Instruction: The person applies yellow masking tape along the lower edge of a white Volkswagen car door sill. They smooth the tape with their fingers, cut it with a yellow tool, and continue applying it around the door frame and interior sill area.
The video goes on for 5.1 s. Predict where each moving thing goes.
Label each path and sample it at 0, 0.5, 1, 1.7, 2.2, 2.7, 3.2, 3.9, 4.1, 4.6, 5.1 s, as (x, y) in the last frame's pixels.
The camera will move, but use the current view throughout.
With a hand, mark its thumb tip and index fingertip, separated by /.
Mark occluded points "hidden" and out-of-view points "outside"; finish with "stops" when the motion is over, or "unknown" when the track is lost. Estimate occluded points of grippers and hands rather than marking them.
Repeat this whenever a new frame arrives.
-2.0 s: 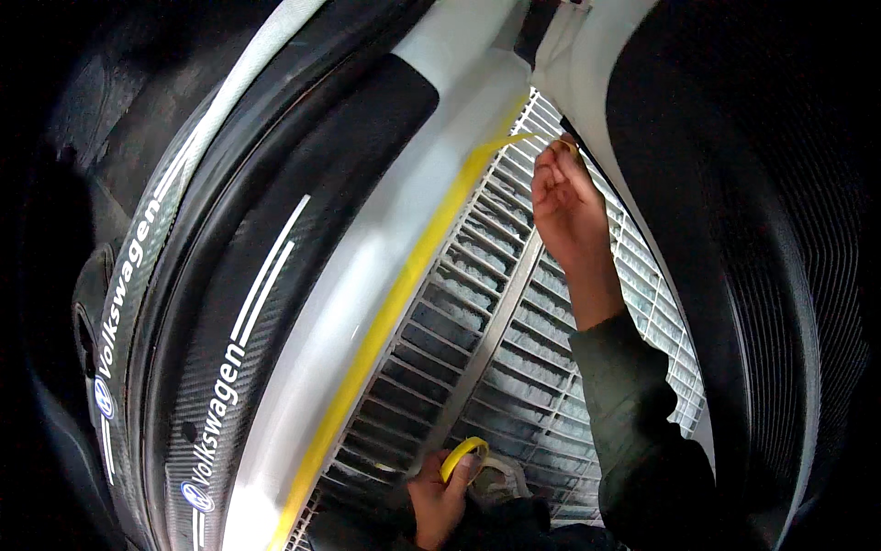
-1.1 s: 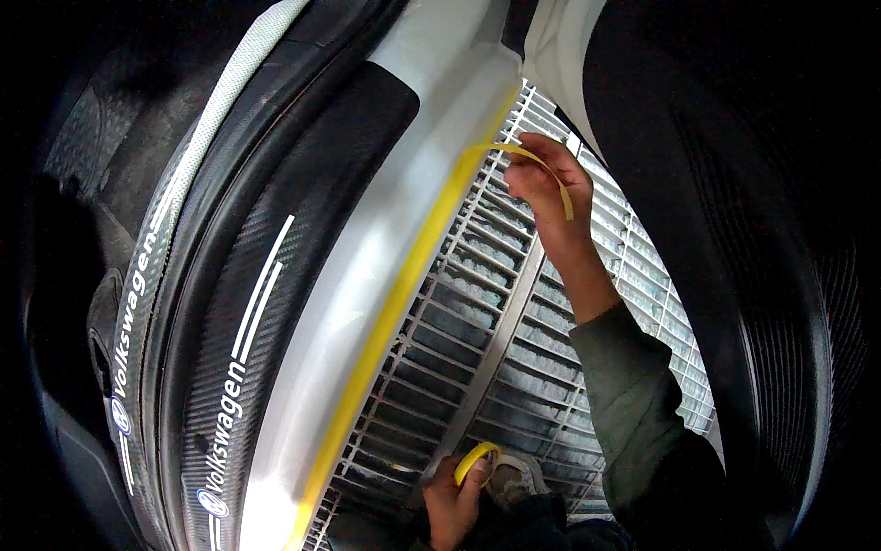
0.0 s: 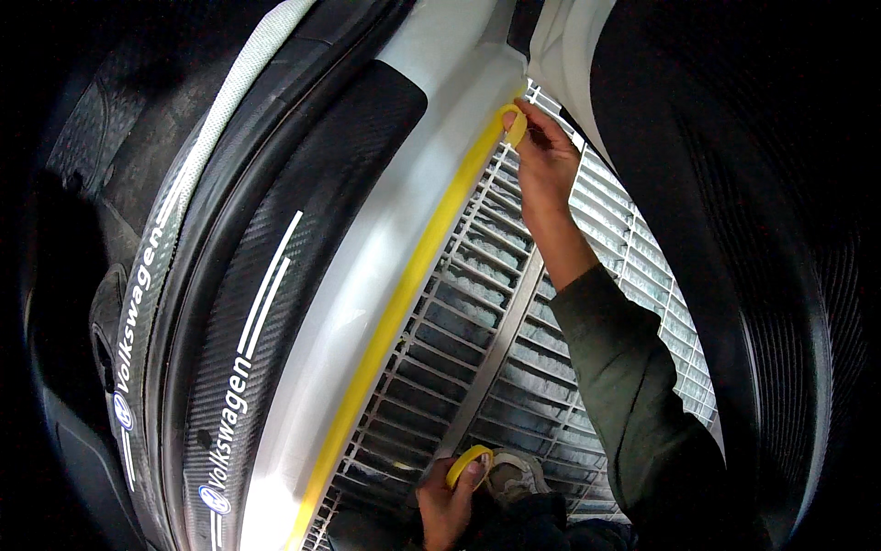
roll of yellow masking tape: (469, 467) (470, 465) (470, 466) (470, 466) (464, 468) (466, 477) (461, 490) (427, 497) (430, 501) (458, 484) (483, 424)
long strip of yellow masking tape: (394, 314) (393, 315) (399, 313) (399, 313) (396, 314) (319, 372) stops
left hand: (474, 463)/(466, 465) (473, 462)/(467, 455) (472, 463)/(467, 451) (472, 465)/(467, 453) (468, 467)/(467, 455) (469, 476)/(458, 476) (462, 489)/(455, 488) (408, 513)/(397, 493) (413, 517)/(398, 499) (429, 506)/(425, 506) (477, 442)/(463, 442)
right hand: (505, 117)/(513, 105) (523, 101)/(527, 103) (516, 98)/(517, 97) (521, 93)/(518, 102) (526, 87)/(514, 99) (534, 86)/(523, 100) (421, 225)/(426, 235) (444, 506)/(438, 507) (445, 517)/(439, 504) (457, 490)/(439, 465) (500, 418)/(484, 409)

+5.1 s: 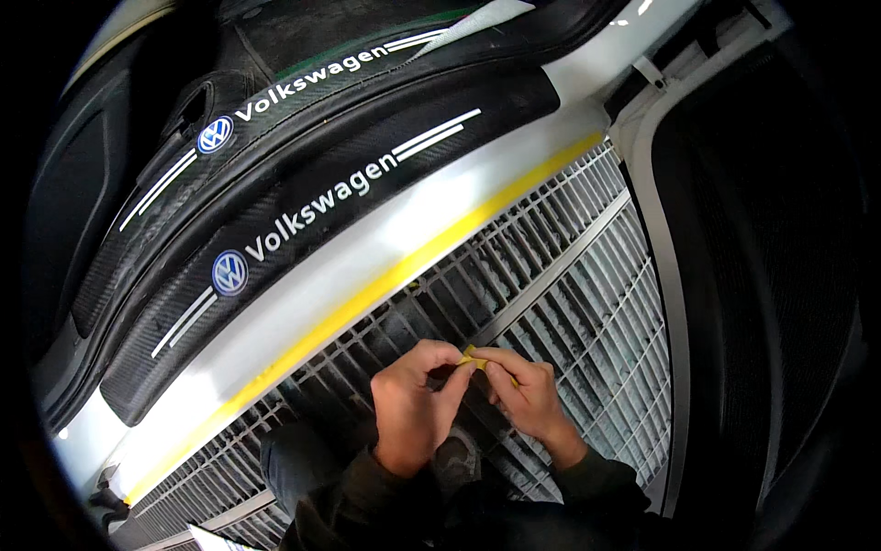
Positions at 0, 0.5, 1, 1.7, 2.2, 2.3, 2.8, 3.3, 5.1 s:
roll of yellow masking tape: (478, 358) (542, 310) (546, 305) (589, 290) (575, 296) (567, 292) (528, 317) (473, 348) (598, 214)
short piece of yellow masking tape: hidden hidden hidden (590, 198) (585, 218) (579, 215) (545, 213) (516, 199) (597, 151)
left hand: (471, 367)/(461, 359) (529, 305)/(519, 288) (520, 295)/(514, 287) (591, 248)/(571, 218) (569, 244)/(562, 227) (563, 243)/(554, 225) (532, 248)/(524, 230) (495, 272)/(474, 218) (594, 166)/(586, 165)
right hand: (490, 364)/(477, 353) (545, 319)/(540, 308) (548, 307)/(543, 302) (601, 285)/(590, 268) (588, 221)/(579, 220) (589, 217)/(576, 218) (566, 211)/(560, 211) (551, 204)/(540, 201) (594, 168)/(592, 162)

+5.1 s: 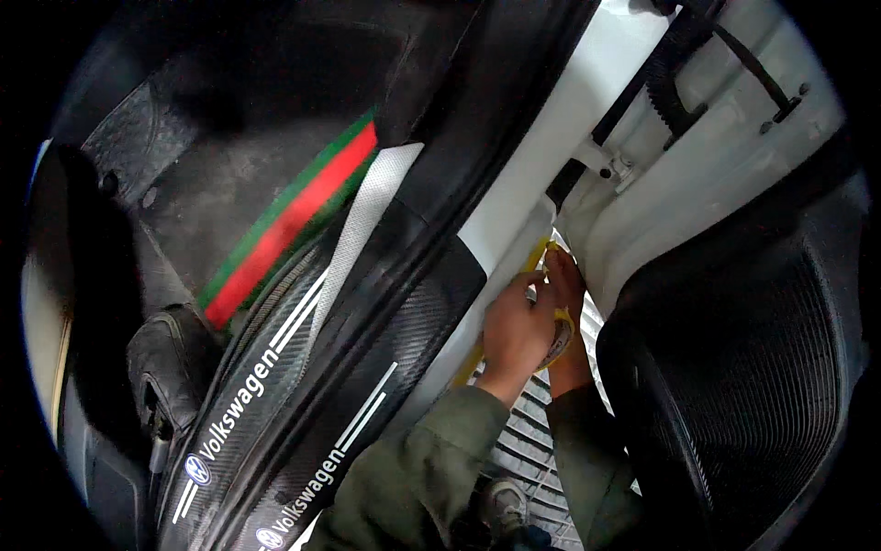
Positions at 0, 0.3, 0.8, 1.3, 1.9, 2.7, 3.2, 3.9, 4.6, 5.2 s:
roll of yellow masking tape: (555, 337) (562, 376) (549, 448) (535, 436) (520, 423) (546, 446) (548, 454) (544, 453) (539, 451) (519, 414)
short piece of yellow masking tape: (545, 249) (550, 286) (532, 369) (525, 407) (530, 358) (555, 265) (553, 249) (551, 245) (555, 291) (530, 380)
left hand: (543, 287)/(535, 281) (556, 316)/(542, 301) (550, 416)/(528, 401) (519, 414)/(507, 406) (513, 375)/(507, 370) (547, 405)/(533, 383) (551, 414)/(545, 401) (541, 412)/(539, 404) (535, 408)/(532, 403) (515, 393)/(505, 383)
right hand: (546, 262)/(544, 249) (549, 280)/(549, 275) (527, 365)/(535, 357) (524, 422)/(525, 369) (534, 384)/(525, 369) (559, 274)/(555, 270) (550, 259)/(549, 243) (545, 254)/(548, 243) (558, 295)/(560, 290) (523, 391)/(531, 378)

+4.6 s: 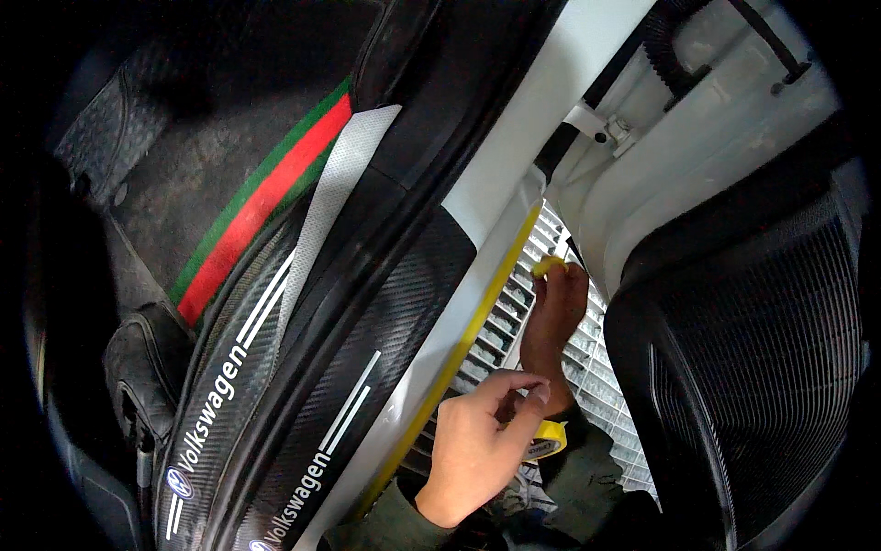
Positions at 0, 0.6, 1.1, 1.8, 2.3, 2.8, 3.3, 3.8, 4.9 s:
roll of yellow masking tape: (544, 439) (519, 399) (564, 371) (570, 294) (564, 295) stops
short piece of yellow masking tape: (548, 263) (529, 363) (543, 266) (538, 203) stops
left hand: (536, 392)/(532, 386) (513, 376)/(502, 365) (539, 319)/(533, 296) (553, 244)/(536, 219) (557, 242)/(546, 221) (559, 246)/(538, 225) (559, 244)/(545, 222) (560, 246)/(540, 226) (562, 242)/(535, 227)
right hand: (552, 267)/(553, 261) (520, 372)/(528, 358) (566, 321)/(568, 315) (554, 283)/(554, 269) (550, 275)/(549, 266) (544, 269)/(543, 255) (541, 265)/(540, 248) (539, 260)/(537, 240) (538, 260)/(538, 234)

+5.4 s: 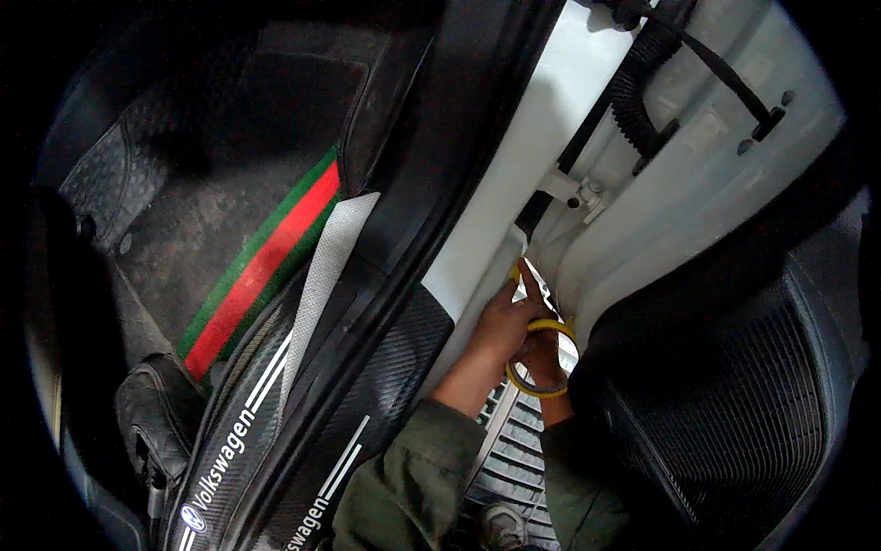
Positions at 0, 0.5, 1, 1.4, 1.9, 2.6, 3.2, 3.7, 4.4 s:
roll of yellow masking tape: (542, 358) (594, 476) outside outside outside outside hidden hidden outside
left hand: (542, 306)/(521, 284) (591, 433)/(578, 407) (570, 536)/(563, 483) outside/(541, 510) outside/(537, 521) outside unknown
right hand: (525, 311)/(523, 283) (521, 340)/(514, 307) (502, 344)/(498, 303) (524, 298)/(526, 255) (516, 359)/(512, 329) outside unknown

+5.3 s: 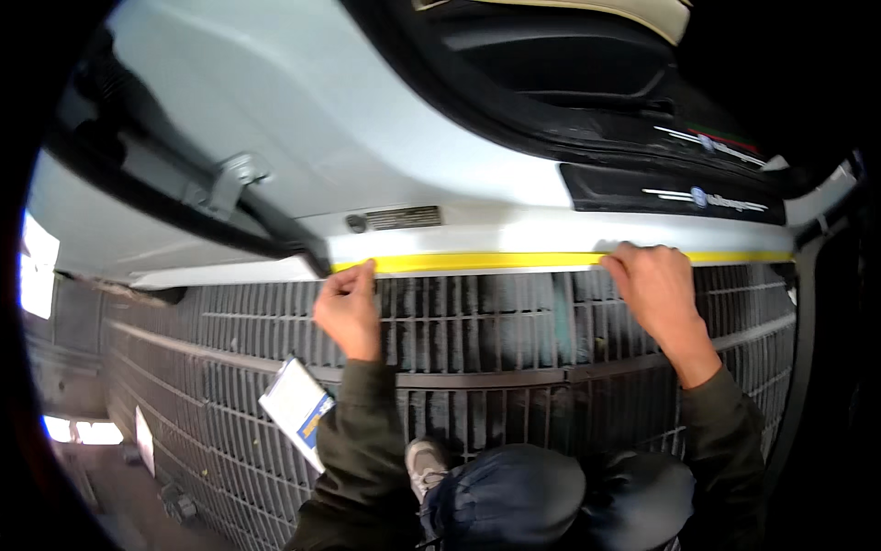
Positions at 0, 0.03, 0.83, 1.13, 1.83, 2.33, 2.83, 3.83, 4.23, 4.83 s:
roll of yellow masking tape: (626, 251) (625, 253) (716, 254) (717, 253) (776, 282) (760, 255) (758, 283) (778, 255) (779, 289) (776, 340)
left hand: (367, 264)/(359, 274) (366, 264)/(358, 274) (522, 329)/(547, 304) (606, 324)/(628, 275) (642, 318)/(664, 269) (694, 308)/(711, 266) (728, 300)/(741, 263) (748, 298)/(760, 262) (762, 284)/(771, 259) (759, 292)/(767, 263)
right hand: (611, 264)/(624, 264) (612, 266)/(623, 264) (709, 255)/(715, 261) (708, 255)/(714, 263) (765, 284)/(766, 274) (753, 253)/(755, 258) (755, 280)/(761, 264) (775, 252)/(777, 253) (778, 256)/(779, 257) (775, 330)/(774, 331)

